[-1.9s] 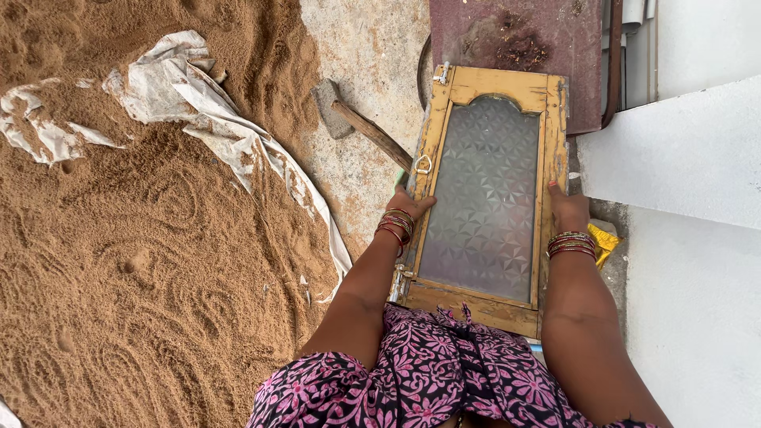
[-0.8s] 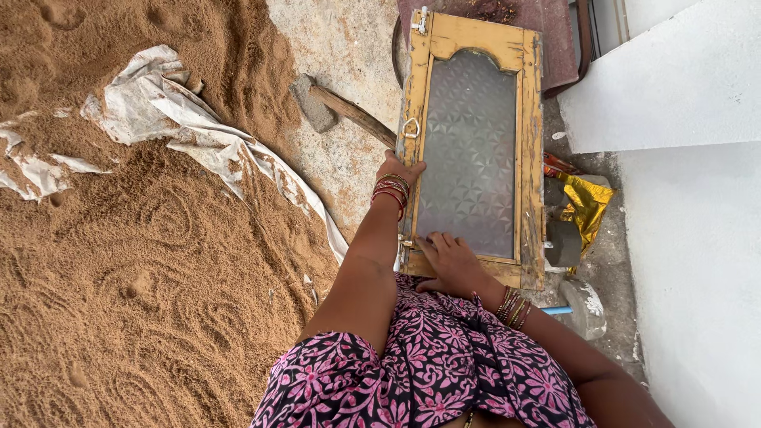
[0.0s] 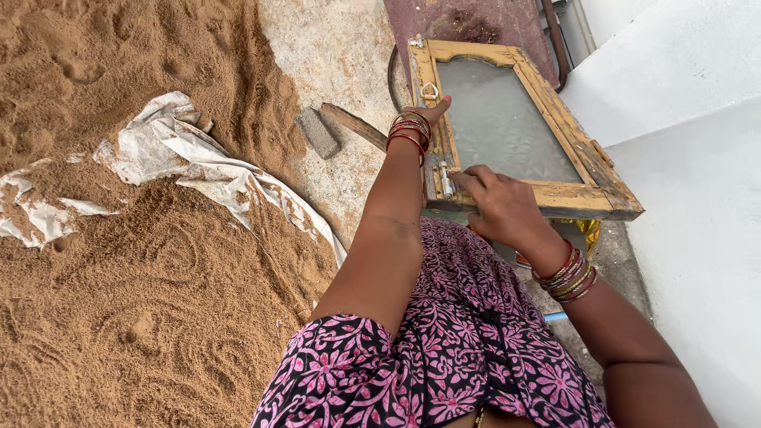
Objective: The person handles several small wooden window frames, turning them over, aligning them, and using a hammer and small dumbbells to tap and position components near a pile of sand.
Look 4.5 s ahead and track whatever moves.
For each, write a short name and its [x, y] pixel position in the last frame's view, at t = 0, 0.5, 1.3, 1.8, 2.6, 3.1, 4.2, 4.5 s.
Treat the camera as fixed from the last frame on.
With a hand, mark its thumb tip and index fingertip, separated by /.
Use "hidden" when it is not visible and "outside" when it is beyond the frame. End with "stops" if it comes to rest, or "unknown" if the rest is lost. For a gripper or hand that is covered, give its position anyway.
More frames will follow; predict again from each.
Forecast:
yellow wooden window frame with dark patterned glass: [499, 121] [518, 75] [503, 80] [513, 67] [517, 80] [506, 99] [487, 127] [486, 123]
left hand: [452, 100]/[430, 127] [399, 66]/[411, 93] [496, 141]/[487, 114] [505, 114]/[507, 122] [525, 127]/[510, 136] [524, 169]/[525, 178] [487, 228]/[491, 229] [485, 222]/[492, 225]
right hand: [474, 214]/[457, 175] [477, 128]/[467, 91] [450, 132]/[440, 98] [492, 111]/[510, 96] [551, 132]/[532, 139] [542, 153]/[529, 158] [494, 216]/[487, 216] [495, 214]/[489, 214]

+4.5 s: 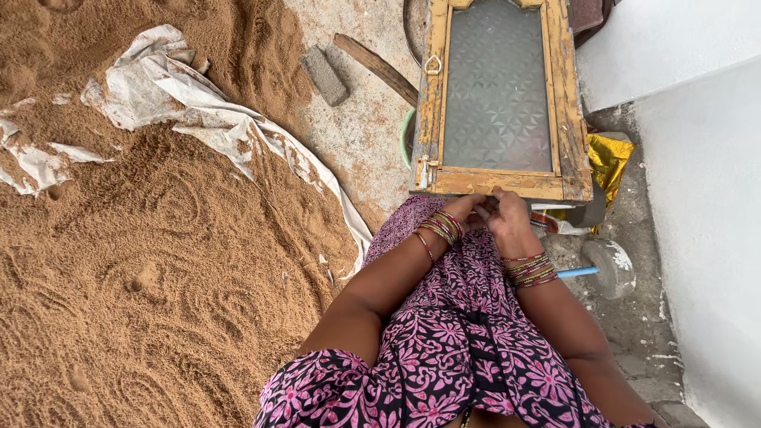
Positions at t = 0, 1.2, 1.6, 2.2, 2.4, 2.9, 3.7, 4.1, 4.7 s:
yellow wooden window frame with dark patterned glass: [497, 84] [507, 6] outside outside outside outside outside outside outside
left hand: [485, 195]/[493, 199] [502, 114]/[506, 118] [494, 83]/[498, 88] [488, 72]/[494, 77] [490, 72]/[494, 79] [496, 76]/[499, 87] [490, 86]/[493, 90] [488, 80]/[479, 85] [468, 69]/[463, 70]
right hand: [497, 188]/[490, 187] [522, 108]/[512, 113] [519, 82]/[507, 90] [516, 77]/[506, 82] [518, 80]/[506, 85] [531, 73]/[519, 74] [532, 75]/[526, 79] [527, 50]/[519, 56] [506, 64]/[502, 69]

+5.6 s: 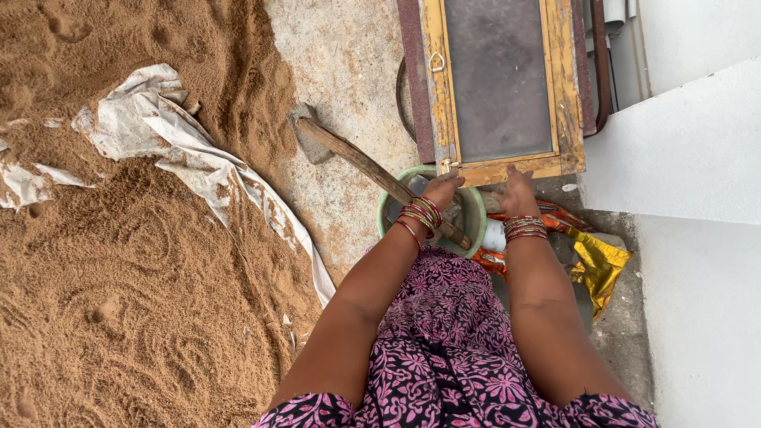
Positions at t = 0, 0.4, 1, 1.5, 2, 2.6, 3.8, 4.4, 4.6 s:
yellow wooden window frame with dark patterned glass: [499, 71] [535, 63] stops
left hand: [462, 178]/[458, 174] [474, 191]/[472, 183] [480, 208]/[484, 199] [468, 256]/[474, 247] [476, 361]/[482, 355] outside outside outside outside
right hand: [511, 168]/[524, 176] [499, 195]/[505, 185] [516, 247]/[506, 238] [492, 302]/[489, 280] outside/[488, 401] outside outside outside outside

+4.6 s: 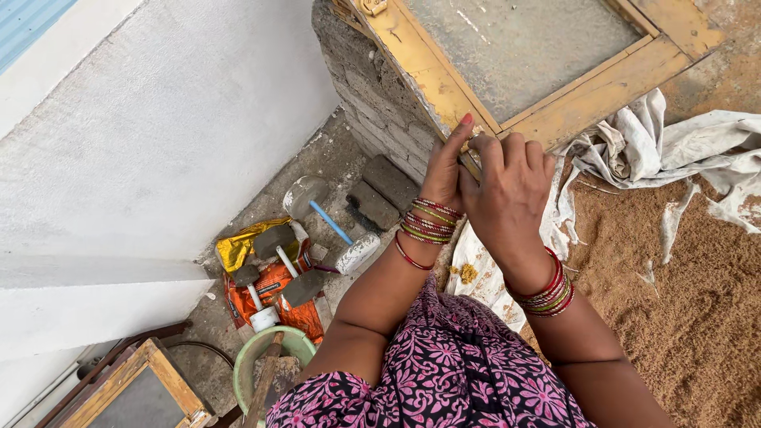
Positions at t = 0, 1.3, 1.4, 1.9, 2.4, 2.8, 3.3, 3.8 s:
yellow wooden window frame with dusty frosted glass: [517, 24] [555, 76] [549, 71] [537, 66] [511, 61] [511, 59] [500, 51] [457, 91]
left hand: [468, 118]/[477, 116] [481, 178]/[471, 164] [467, 169]/[469, 159] [430, 135]/[435, 133] [448, 90]/[409, 127] [418, 91]/[421, 135] [440, 87]/[427, 108] [380, 135]/[389, 169]
right hand: [464, 165]/[478, 141] [653, 95]/[692, 62] [658, 85]/[701, 47] [644, 88]/[698, 41] [602, 80]/[682, 0] outside outside outside/[565, 53]

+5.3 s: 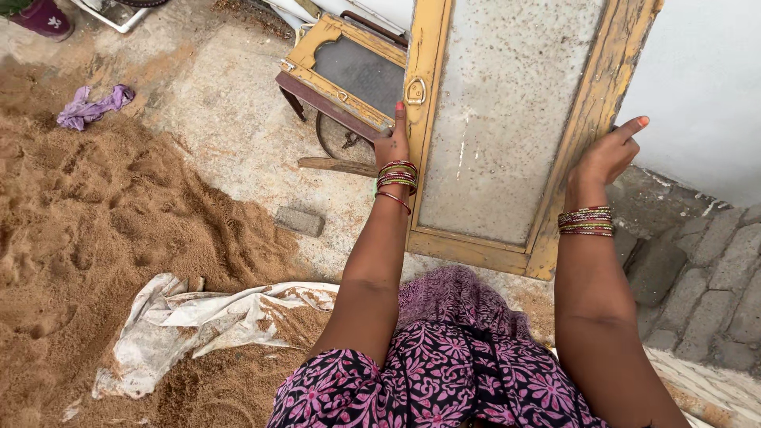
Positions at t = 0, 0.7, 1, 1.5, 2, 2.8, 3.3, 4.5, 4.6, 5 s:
yellow wooden window frame with dusty frosted glass: [505, 107] [396, 80] [369, 76] [341, 69] [323, 75] [333, 97] [338, 104] [336, 103] [329, 97] [329, 85]
left hand: [402, 103]/[408, 135] [324, 106]/[329, 138] [314, 107]/[321, 140] [291, 98]/[306, 126] [280, 103]/[296, 126] [289, 122]/[305, 140] [299, 134]/[317, 148] [308, 130]/[324, 146] [309, 122]/[323, 139] [312, 115]/[328, 130]
right hand: [649, 119]/[606, 137] [484, 47]/[474, 76] [444, 29]/[440, 61] [399, 10]/[398, 39] [372, 21]/[376, 45] [370, 51]/[382, 67] [366, 60]/[380, 75] [355, 82]/[362, 73] [344, 98]/[347, 86] [335, 127]/[335, 110]

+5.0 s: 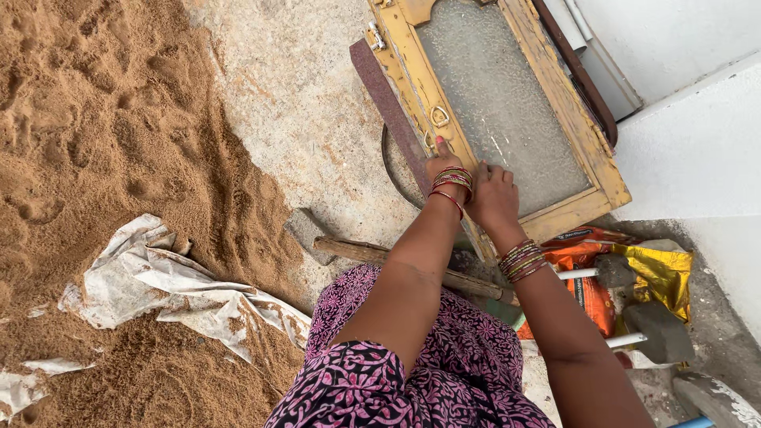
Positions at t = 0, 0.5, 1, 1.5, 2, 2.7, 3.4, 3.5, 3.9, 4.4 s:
yellow wooden window frame with dusty frosted glass: [499, 109] [505, 114] [520, 113] [567, 109] stops
left hand: [440, 136]/[450, 163] [438, 144]/[440, 159] [484, 154]/[455, 164] [539, 178]/[513, 184] [601, 239]/[594, 241] outside outside outside outside outside
right hand: [465, 192]/[481, 161] [455, 211]/[477, 179] [472, 202]/[500, 161] [530, 214]/[566, 174] [565, 287]/[618, 272] outside outside outside outside outside

